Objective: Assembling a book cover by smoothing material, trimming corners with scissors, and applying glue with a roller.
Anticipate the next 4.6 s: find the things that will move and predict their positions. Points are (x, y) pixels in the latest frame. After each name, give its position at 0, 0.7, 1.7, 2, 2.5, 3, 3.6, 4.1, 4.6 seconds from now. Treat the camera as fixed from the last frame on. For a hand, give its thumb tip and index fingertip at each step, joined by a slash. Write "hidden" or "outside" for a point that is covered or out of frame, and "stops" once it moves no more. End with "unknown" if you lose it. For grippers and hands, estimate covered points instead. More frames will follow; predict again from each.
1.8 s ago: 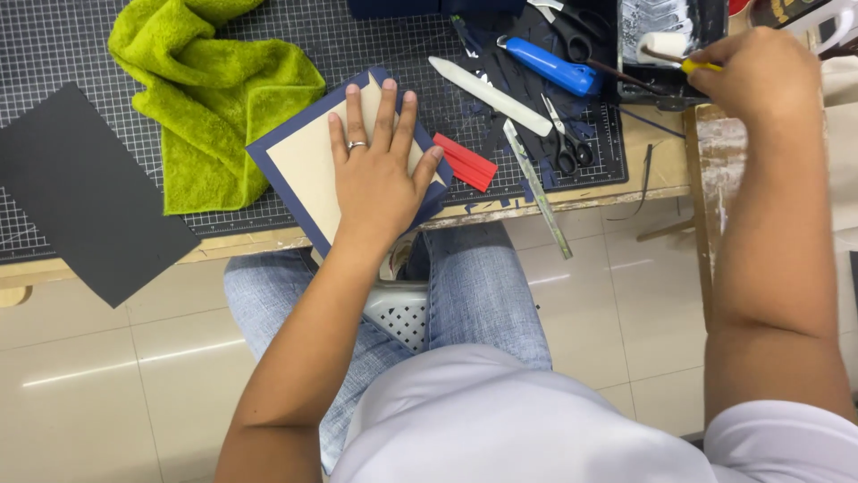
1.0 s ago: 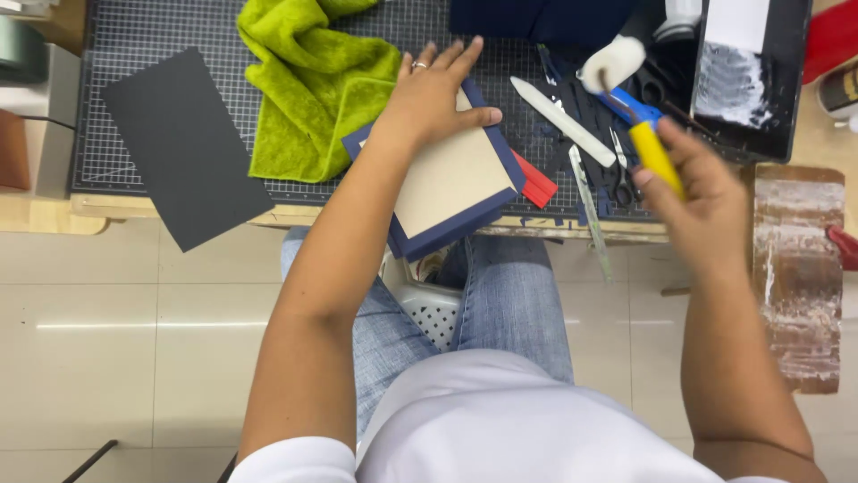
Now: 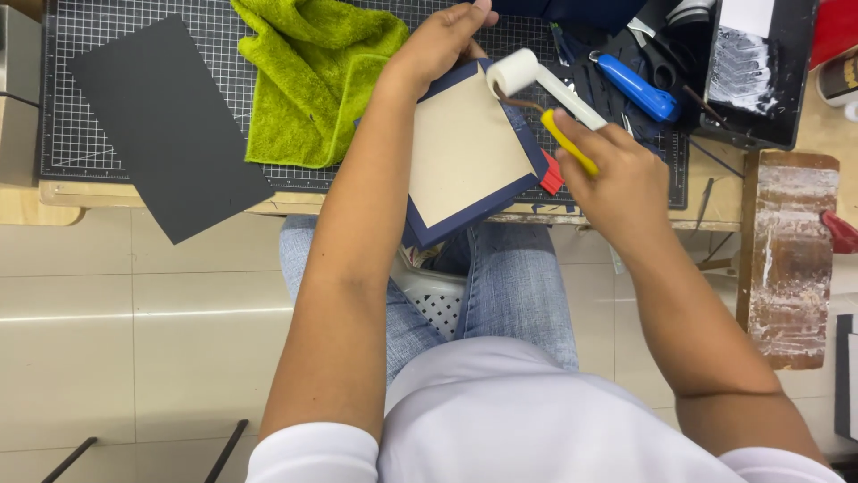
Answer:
glue roller with yellow handle: (546, 115) (557, 120) (580, 160) (588, 165) (606, 189) (600, 181) (623, 177) (654, 161) (754, 106)
left hand: (486, 4)/(500, 20) outside outside/(489, 59) (471, 11)/(490, 55) (470, 15)/(489, 56) (471, 21)/(488, 57) (474, 20)/(487, 52) (469, 11)/(485, 36) (527, 42)/(504, 44)
right hand: (566, 150)/(558, 117) (579, 159)/(575, 120) (600, 202)/(596, 160) (609, 209)/(603, 166) (629, 230)/(623, 191) (614, 225)/(612, 181) (636, 224)/(637, 183) (665, 200)/(676, 161) (743, 131)/(766, 106)

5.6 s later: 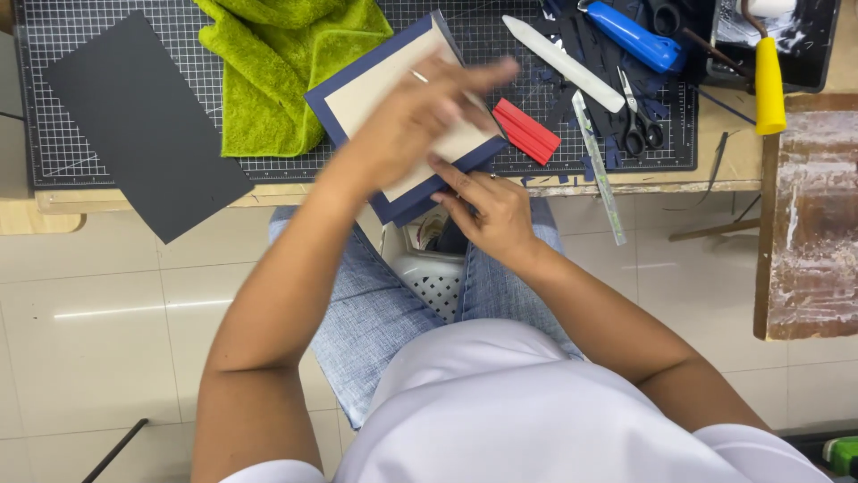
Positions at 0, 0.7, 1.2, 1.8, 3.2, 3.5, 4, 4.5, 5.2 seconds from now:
navy box with cream panel: (406, 115) (411, 115) (413, 115) (413, 122) (453, 113) stops
red plastic scraper: (527, 131) (524, 124) (505, 96) (449, 26) (574, 11) (502, 26) (495, 75) (490, 69) (463, 18)
green towel: (284, 67) (297, 62) (276, 88) stops
left hand: (445, 107)/(497, 63) (277, 87)/(272, 57) (414, 70)/(412, 59) (397, 69)/(401, 55) (480, 107)/(477, 13) (476, 88)/(463, 26) (479, 85)/(460, 28) (476, 79)/(450, 29) (477, 87)/(421, 18)
right hand: (438, 192)/(436, 165) (521, 139)/(536, 106) (510, 119)/(512, 91) (470, 36)/(459, 17) (580, 31)/outside (542, 29)/(518, 14) (551, 89)/(511, 70) (541, 80)/(503, 62) (501, 42)/(472, 18)

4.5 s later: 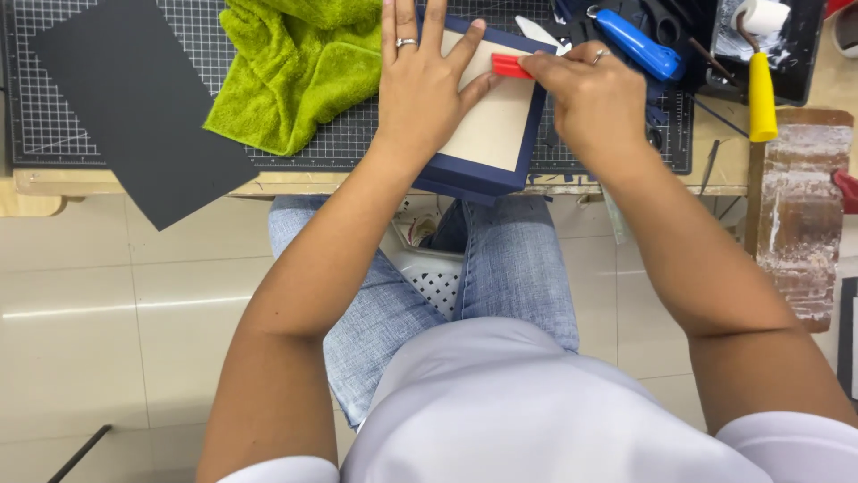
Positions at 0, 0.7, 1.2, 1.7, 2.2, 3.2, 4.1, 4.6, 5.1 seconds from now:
red plastic scraper: (513, 66) (491, 13) (480, 58) (470, 59) (439, 49) (485, 20) (441, 81) (429, 165) (436, 169)
green towel: (295, 70) (295, 70) (295, 70) (295, 70) (295, 70) (295, 70) (349, 15) (390, 20) (345, 42)
left hand: (500, 75)/(477, 24) (501, 83)/(450, 11) (497, 78)/(439, 0) (485, 79)/(430, 28) (492, 135)/(452, 116) (416, 91)/(391, 101) outside (431, 60)/(439, 15) outside
right hand: (562, 79)/(527, 59) (526, 40)/(500, 14) (523, 67)/(491, 50) (507, 68)/(482, 44) (474, 65)/(448, 41) (500, 46)/(480, 11) (459, 95)/(442, 76) (439, 179)/(421, 131) (434, 191)/(415, 130)

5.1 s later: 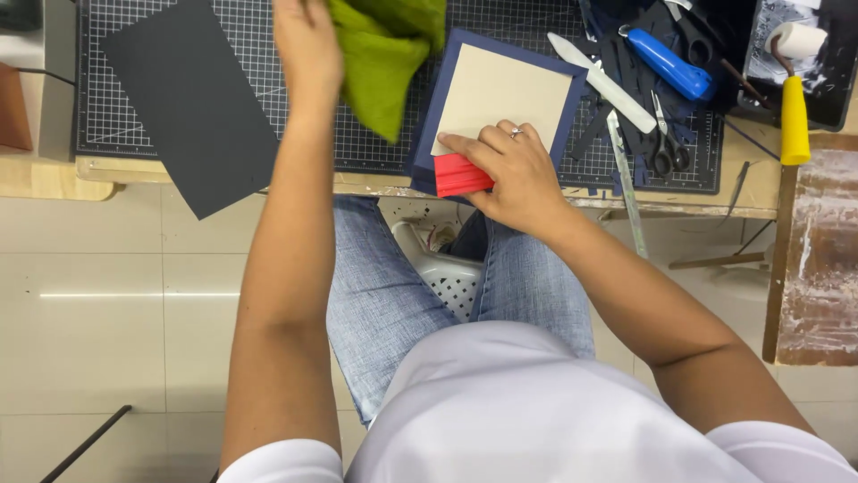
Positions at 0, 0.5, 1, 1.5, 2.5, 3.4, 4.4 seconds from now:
navy box with cream panel: (501, 113) (499, 113) (503, 110) (501, 112) (500, 105) (497, 111) (480, 111)
red plastic scraper: (463, 174) (548, 30) (561, 38) (563, 64) (541, 214) (535, 225) (488, 242)
green towel: (382, 51) (370, 47) (370, 47) (370, 47) (370, 13) outside outside
left hand: outside (529, 214)/(543, 131) (531, 205)/(544, 129) (533, 205)/(544, 131) (357, 71)/(349, 76) (552, 102)/(581, 78) (436, 67)/(405, 27)
right hand: (460, 195)/(445, 136) (579, 40)/(557, 17) (593, 62)/(570, 36) (605, 93)/(574, 60) (542, 184)/(542, 142) (523, 194)/(528, 151) (480, 212)/(497, 189)

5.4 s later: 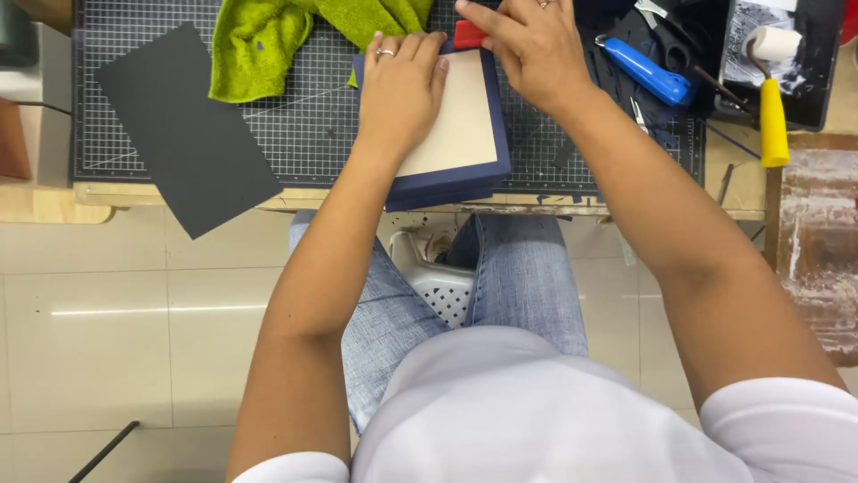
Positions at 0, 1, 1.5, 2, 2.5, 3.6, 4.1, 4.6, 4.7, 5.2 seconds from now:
red plastic scraper: (471, 35) (481, 32) (499, 22) (505, 56) (508, 44) (494, 152) (499, 141) (499, 156) (500, 161) (508, 156)
left hand: (445, 60)/(445, 35) (450, 65)/(454, 42) (452, 63)/(454, 41) stops
right hand: (492, 32)/(469, 7) (500, 39)/(479, 16) (516, 28)/(504, 0) (516, 63)/(507, 22) (511, 54)/(506, 14) (505, 150)/(493, 117) (505, 159)/(497, 121) (507, 169)/(497, 132) (506, 169)/(498, 133) (513, 164)/(511, 124)

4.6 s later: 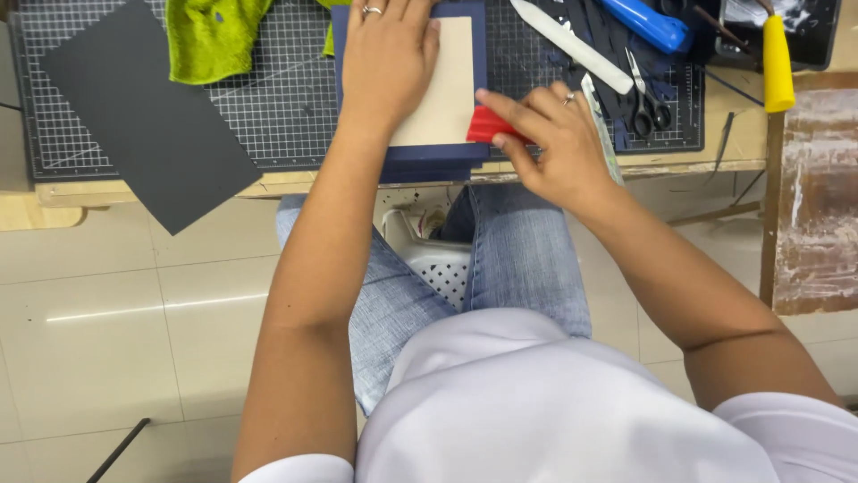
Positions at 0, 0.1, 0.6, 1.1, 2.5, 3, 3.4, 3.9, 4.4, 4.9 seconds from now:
red plastic scraper: (489, 126) (491, 131) (499, 125) (499, 133) (496, 65) (494, 138) (501, 15) outside (499, 54) (505, 108)
right hand: (498, 139)/(486, 99) (497, 140)/(487, 100) (504, 133)/(500, 90) (504, 141)/(493, 105) (504, 74)/(495, 39) (508, 124)/(498, 100) (505, 11)/outside (500, 13)/outside unknown

